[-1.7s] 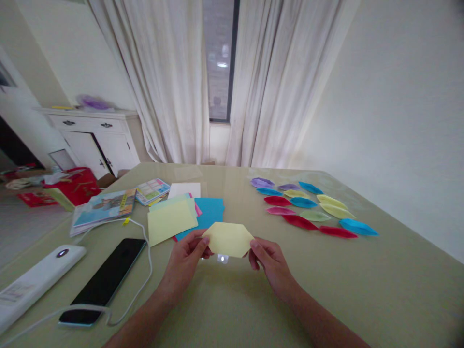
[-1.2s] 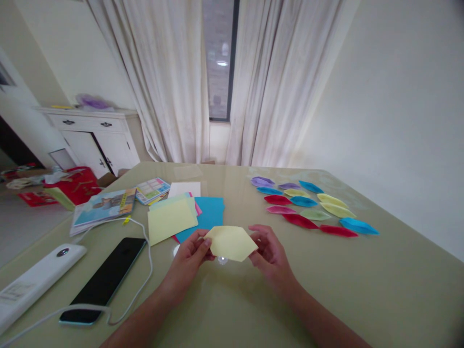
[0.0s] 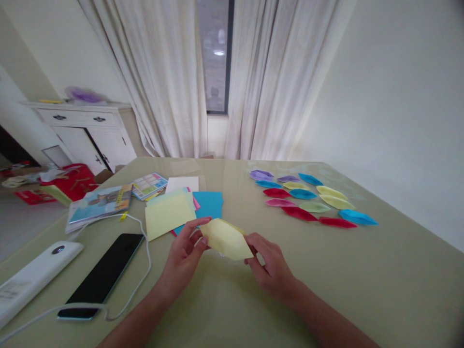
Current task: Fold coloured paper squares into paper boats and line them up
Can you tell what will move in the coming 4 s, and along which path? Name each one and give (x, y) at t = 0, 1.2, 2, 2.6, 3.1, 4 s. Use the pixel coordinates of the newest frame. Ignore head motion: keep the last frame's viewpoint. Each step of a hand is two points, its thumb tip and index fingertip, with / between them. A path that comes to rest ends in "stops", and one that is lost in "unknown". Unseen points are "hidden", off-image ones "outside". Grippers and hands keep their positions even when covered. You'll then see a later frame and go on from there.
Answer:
pale yellow folded paper boat: (226, 239) (222, 258) (225, 245) (230, 237) stops
left hand: (209, 235)/(208, 223) (205, 245)/(196, 253) (206, 239)/(200, 237) (214, 240)/(211, 241) (215, 237)/(216, 237) (215, 238)/(216, 229)
right hand: (249, 256)/(239, 250) (249, 256)/(239, 253) (243, 263)/(238, 254) (252, 237)/(256, 221) (254, 226)/(249, 245) (250, 225)/(242, 231)

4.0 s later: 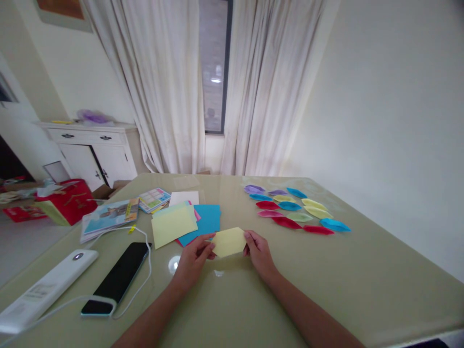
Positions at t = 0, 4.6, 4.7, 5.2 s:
pale yellow folded paper boat: (228, 242) (221, 233) (220, 230) (220, 235)
left hand: (216, 243)/(216, 237) (205, 232)/(205, 228) (205, 228)/(205, 225) (207, 236)/(206, 235)
right hand: (245, 231)/(239, 238) (245, 210)/(244, 206) (233, 216)/(236, 214) (235, 227)/(236, 229)

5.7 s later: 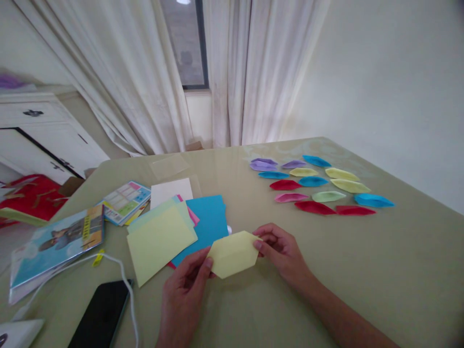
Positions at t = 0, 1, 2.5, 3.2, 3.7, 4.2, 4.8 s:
left hand: (211, 258)/(208, 248) (218, 262)/(212, 260) (211, 260)/(216, 258) (219, 263)/(218, 274) (218, 261)/(216, 266) (216, 274)/(222, 264) (215, 269)/(221, 265)
right hand: (254, 241)/(254, 237) (254, 242)/(256, 237) (253, 254)/(248, 253) (245, 256)/(252, 267) (247, 257)/(252, 266) (249, 254)/(246, 256) (249, 264)/(244, 257)

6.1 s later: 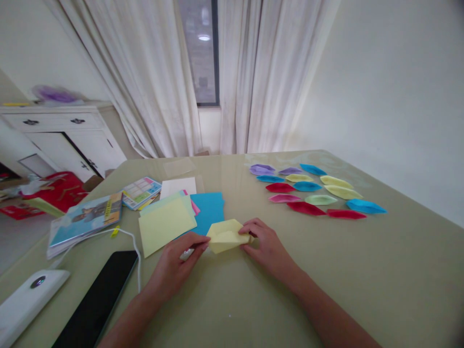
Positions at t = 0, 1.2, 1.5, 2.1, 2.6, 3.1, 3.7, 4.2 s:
pale yellow folded paper boat: (227, 236) (226, 234) (223, 236) (219, 232) (218, 233) (220, 233) (220, 233) (217, 236)
left hand: (205, 245)/(210, 242) (204, 246)/(212, 250) (205, 247)/(207, 250) (208, 244)/(209, 242) (202, 240)/(206, 238) (208, 246)/(211, 247) (211, 244)/(211, 246) (216, 250)/(222, 245)
right hand: (246, 245)/(239, 235) (245, 246)/(235, 239) (245, 248)/(234, 240) (235, 244)/(236, 241) (236, 246)/(234, 247) (235, 248)/(232, 238) (238, 246)/(235, 239) (236, 250)/(232, 250)

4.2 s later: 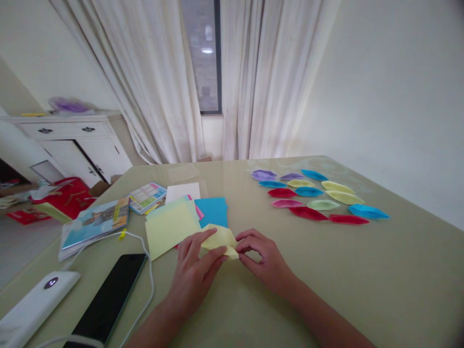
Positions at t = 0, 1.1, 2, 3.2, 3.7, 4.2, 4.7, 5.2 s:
pale yellow folded paper boat: (221, 240) (226, 261) (223, 253) (219, 268) (223, 258) (224, 260) (227, 268) (225, 262)
left hand: (219, 254)/(226, 248) (222, 258)/(228, 253) (225, 268)/(229, 266) (226, 263)/(225, 267) (235, 272)/(227, 271) (234, 271)/(228, 272) (233, 273)/(232, 270) (225, 260)/(229, 259)
right hand: (239, 253)/(236, 254) (235, 256)/(234, 259) (231, 264)/(232, 264) (233, 264)/(232, 265) (234, 269)/(235, 267) (233, 271)/(235, 269) (230, 276)/(237, 270) (231, 266)/(234, 266)

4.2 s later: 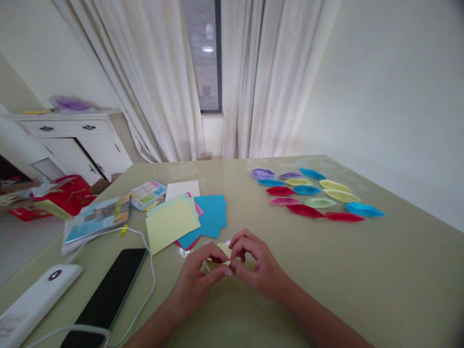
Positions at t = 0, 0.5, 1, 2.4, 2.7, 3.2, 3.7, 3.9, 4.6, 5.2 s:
pale yellow folded paper boat: (222, 254) (225, 261) (224, 256) (222, 255) (227, 242) (223, 234) (224, 233) (221, 232) (230, 238) (226, 238)
left hand: (232, 264)/(226, 265) (231, 266)/(230, 263) (223, 254)/(228, 253) (224, 262)/(230, 249) (227, 262)/(226, 247) (203, 235)/(201, 216) (208, 243)/(204, 227) (207, 243)/(205, 235) (215, 254)/(215, 250) (212, 252)/(221, 249)
right hand: (230, 264)/(233, 262) (228, 269)/(234, 264) (229, 259)/(232, 259) (229, 258)/(232, 258) (234, 256)/(235, 256) (246, 251)/(245, 251) (252, 241)/(244, 238) (244, 248)/(240, 238) (242, 245)/(238, 238) (240, 247)/(235, 238)

